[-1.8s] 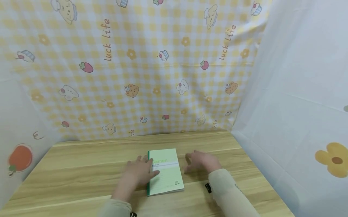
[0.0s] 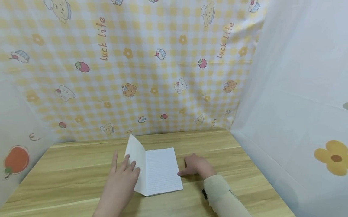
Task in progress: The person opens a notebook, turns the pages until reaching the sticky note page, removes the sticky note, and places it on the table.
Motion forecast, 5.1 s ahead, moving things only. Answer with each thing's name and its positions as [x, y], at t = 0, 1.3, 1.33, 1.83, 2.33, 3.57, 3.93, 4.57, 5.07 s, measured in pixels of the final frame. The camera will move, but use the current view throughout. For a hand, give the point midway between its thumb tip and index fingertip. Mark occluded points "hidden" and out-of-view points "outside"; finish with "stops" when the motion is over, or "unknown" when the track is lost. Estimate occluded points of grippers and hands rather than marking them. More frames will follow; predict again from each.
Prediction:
light green notebook: [153, 171] [146, 173] stops
left hand: [132, 181] [150, 185] stops
right hand: [181, 172] [179, 184] [179, 184] [174, 180] [175, 180] [177, 183] [177, 184] [177, 184] [173, 182]

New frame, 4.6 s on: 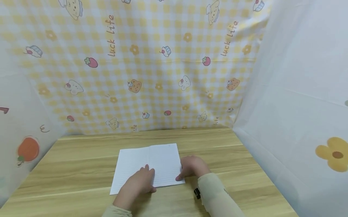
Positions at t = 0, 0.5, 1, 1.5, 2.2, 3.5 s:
left hand: [152, 183] [156, 181] [155, 168] [146, 179] [150, 187] unknown

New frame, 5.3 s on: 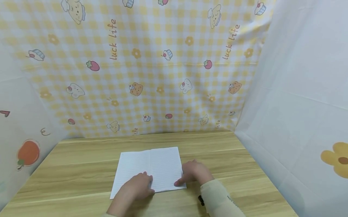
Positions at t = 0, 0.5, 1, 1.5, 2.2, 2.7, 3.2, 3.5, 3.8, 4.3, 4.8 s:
left hand: [150, 189] [154, 185] [144, 180] [145, 182] [146, 184] [152, 190] [155, 188] [153, 187] [154, 169] [142, 172] [146, 179]

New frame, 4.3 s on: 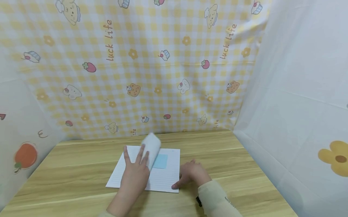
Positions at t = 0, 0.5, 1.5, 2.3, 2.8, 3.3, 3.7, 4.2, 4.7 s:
light green notebook: [146, 169] [148, 170] [148, 171] [147, 171] [147, 176] stops
light blue sticky note: [160, 161] [160, 161] [160, 161] [160, 161] [160, 161] [160, 161] [160, 161] [152, 165] hidden
left hand: [141, 173] [145, 181] [150, 183] [151, 182] [151, 190] stops
right hand: [176, 184] [178, 182] [180, 185] [181, 183] [180, 185] [180, 184] [180, 185] [153, 172] [151, 168]

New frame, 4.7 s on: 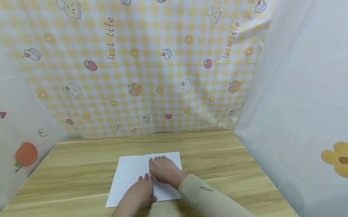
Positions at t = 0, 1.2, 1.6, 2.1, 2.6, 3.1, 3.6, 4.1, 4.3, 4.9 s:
light blue sticky note: hidden [191, 146] [194, 165] [198, 166] stops
left hand: [152, 191] [152, 192] [153, 192] [153, 192] [152, 192] [153, 192] [139, 180] [110, 180] [112, 179] [125, 163]
right hand: [152, 167] [189, 148] [196, 167] [186, 174] [192, 171] [195, 170] [176, 185] stops

